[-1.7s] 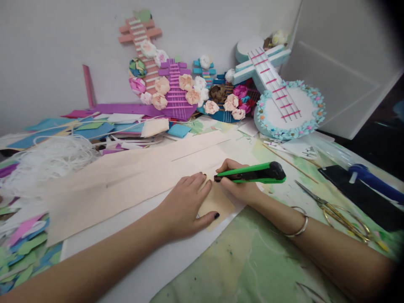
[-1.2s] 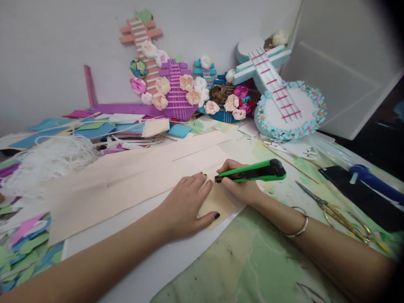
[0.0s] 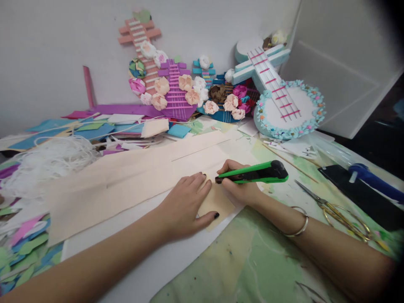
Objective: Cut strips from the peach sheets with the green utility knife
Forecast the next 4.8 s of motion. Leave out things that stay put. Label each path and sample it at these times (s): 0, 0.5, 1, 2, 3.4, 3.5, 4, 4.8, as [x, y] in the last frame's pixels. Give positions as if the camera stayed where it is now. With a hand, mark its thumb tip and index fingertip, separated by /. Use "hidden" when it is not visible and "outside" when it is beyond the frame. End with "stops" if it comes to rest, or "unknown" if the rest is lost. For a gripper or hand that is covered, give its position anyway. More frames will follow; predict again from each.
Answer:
green utility knife: [252, 174] [250, 173] [253, 174] [256, 175] [261, 198] [261, 199] [261, 202] [263, 203]
right hand: [224, 179]/[223, 178] [225, 179]/[224, 179] [226, 180]/[225, 179] [227, 181]/[227, 179] [232, 194]/[229, 187] [232, 195]/[229, 188] [233, 196]/[230, 190] [235, 197]/[231, 191]

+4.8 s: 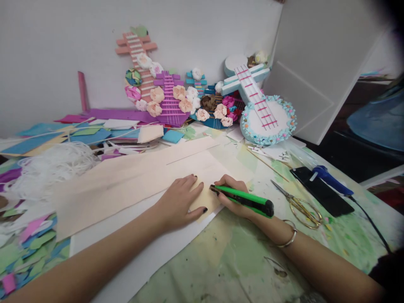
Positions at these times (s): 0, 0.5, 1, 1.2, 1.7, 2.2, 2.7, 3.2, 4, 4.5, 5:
green utility knife: [241, 198] [244, 199] [244, 202] [244, 203] [245, 202] [248, 204] [247, 205] [248, 206] [250, 207] [251, 210] [252, 212]
right hand: [220, 195]/[217, 189] [222, 196]/[219, 192] [223, 197]/[219, 193] [222, 199]/[219, 194] [223, 199]/[220, 194] [224, 200]/[222, 196] [225, 201]/[221, 196] [225, 202]/[222, 197] [226, 202]/[223, 199] [227, 204]/[223, 200] [228, 206]/[223, 202]

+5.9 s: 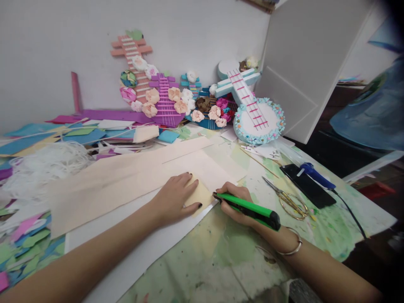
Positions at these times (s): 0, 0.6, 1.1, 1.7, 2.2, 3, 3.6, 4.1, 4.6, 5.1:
green utility knife: [246, 207] [248, 209] [251, 210] [251, 211] [251, 182] [194, 158] stops
right hand: [224, 203]/[219, 199] [225, 205]/[221, 200] [227, 205]/[222, 201] [228, 206]/[222, 202] [225, 179]/[226, 172] [183, 165]/[181, 161] [184, 169]/[182, 166] stops

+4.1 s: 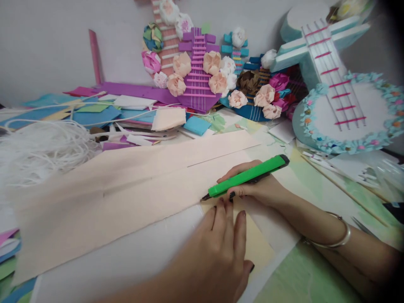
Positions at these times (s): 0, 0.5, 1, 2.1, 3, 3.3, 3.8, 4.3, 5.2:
green utility knife: [246, 177] [246, 176] [246, 176] [248, 174] [250, 173] [250, 173] [251, 173] stops
right hand: [226, 193]/[221, 184] [226, 193]/[221, 183] [227, 192]/[221, 183] [230, 190]/[225, 181] [232, 189]/[227, 180] [232, 189]/[226, 180] [232, 190]/[227, 180] [233, 189]/[229, 180] [235, 187]/[231, 179]

